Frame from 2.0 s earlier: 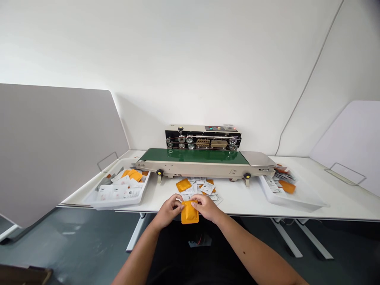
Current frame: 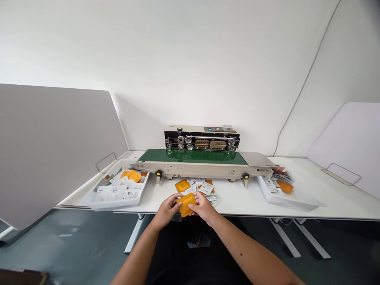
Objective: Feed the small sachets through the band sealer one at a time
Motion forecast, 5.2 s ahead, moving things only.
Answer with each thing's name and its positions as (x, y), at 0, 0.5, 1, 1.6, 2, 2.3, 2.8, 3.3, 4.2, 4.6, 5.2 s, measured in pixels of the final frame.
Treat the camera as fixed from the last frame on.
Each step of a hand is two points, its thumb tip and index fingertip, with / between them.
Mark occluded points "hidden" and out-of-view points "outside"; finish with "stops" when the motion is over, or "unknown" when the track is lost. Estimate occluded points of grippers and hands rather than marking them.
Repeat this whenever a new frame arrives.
orange sachet: (187, 204) (186, 210) (187, 217) (186, 219) (232, 144) (233, 146) (226, 147) (235, 149) (209, 148) stops
left hand: (182, 203)/(183, 198) (184, 204)/(184, 198) (184, 206)/(184, 204) (183, 208)/(180, 206) (181, 205)/(180, 201) (181, 205)/(180, 202) (181, 206)/(180, 203) (181, 206)/(180, 204) (183, 206)/(182, 204) stops
right hand: (188, 204)/(190, 200) (185, 205)/(187, 206) (186, 209)/(188, 208) (187, 214)/(189, 215) (234, 148)/(235, 147) (235, 150)/(237, 146) (227, 149)/(228, 147) (237, 149)/(240, 149) (201, 194)/(196, 187) (201, 200)/(199, 188) (209, 195)/(203, 186)

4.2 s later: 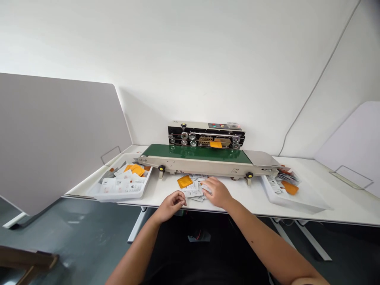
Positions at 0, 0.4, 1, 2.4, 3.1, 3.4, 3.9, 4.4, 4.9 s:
white printed sachet: hidden hidden hidden (204, 216) (196, 207) (201, 201) (247, 142) (229, 145) (209, 145)
left hand: (185, 202)/(185, 200) (187, 201)/(186, 199) (188, 201)/(187, 200) (189, 210)/(191, 198) (186, 206)/(184, 200) stops
right hand: (204, 191)/(199, 184) (203, 197)/(202, 185) (211, 192)/(205, 183) (186, 210)/(187, 188) (188, 207)/(189, 205) (196, 200)/(196, 197) (247, 146)/(250, 141) (230, 148)/(231, 145) (205, 180)/(200, 174)

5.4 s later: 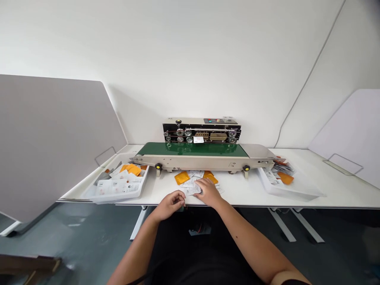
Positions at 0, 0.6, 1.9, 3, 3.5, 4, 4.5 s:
white printed sachet: hidden (196, 191) (182, 206) (182, 194) (191, 165) (236, 135) (234, 138)
left hand: (185, 202)/(185, 200) (185, 202)/(185, 199) (182, 199)/(183, 195) (179, 192)/(174, 191) (184, 197)/(180, 194) stops
right hand: (194, 195)/(193, 182) (201, 195)/(203, 183) (188, 197)/(184, 196) (196, 194)/(193, 192) (199, 167)/(197, 166) (235, 142)/(235, 139) (236, 142)/(237, 140)

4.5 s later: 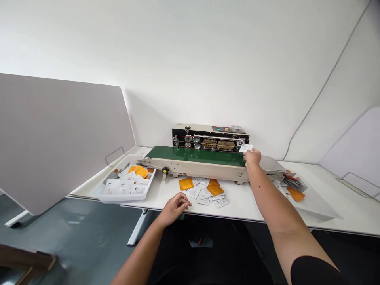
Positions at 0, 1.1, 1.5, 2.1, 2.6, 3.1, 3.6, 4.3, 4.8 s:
white printed sachet: (246, 148) (221, 147) (221, 147) (221, 147) (221, 147) (221, 147) (221, 147) hidden hidden
white printed sachet: hidden hidden hidden (211, 203) (218, 205) (223, 201) (210, 205) stops
left hand: (189, 204)/(186, 201) (190, 204)/(189, 203) (192, 204)/(190, 203) (192, 205)/(190, 205) (192, 206)/(190, 205) (193, 206)/(191, 206) (192, 207)/(191, 208) (188, 200)/(190, 197) (187, 199)/(189, 198)
right hand: (245, 151)/(246, 149) (199, 201)/(197, 189) (196, 204)/(196, 190) (200, 208)/(198, 193) (205, 209)/(204, 193) (213, 200)/(205, 190) (194, 204)/(194, 201) (202, 200)/(198, 191) (204, 203)/(198, 192)

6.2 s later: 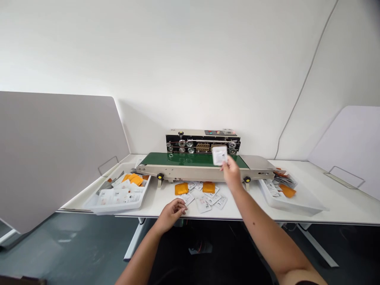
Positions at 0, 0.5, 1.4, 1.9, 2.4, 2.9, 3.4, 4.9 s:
white printed sachet: (220, 155) (215, 154) (206, 152) (206, 152) (206, 152) (206, 152) (206, 152) hidden
white printed sachet: (203, 205) (203, 205) (203, 205) (202, 213) (208, 203) (195, 204) (199, 197) (194, 218)

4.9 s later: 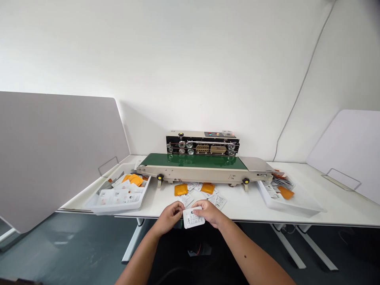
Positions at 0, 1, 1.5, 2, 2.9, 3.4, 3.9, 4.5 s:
white printed sachet: (194, 217) (224, 182) (240, 164) (247, 155) (233, 151) (219, 150) stops
white printed sachet: hidden (211, 200) (211, 200) (211, 200) (211, 200) (211, 200) (213, 199) (220, 195)

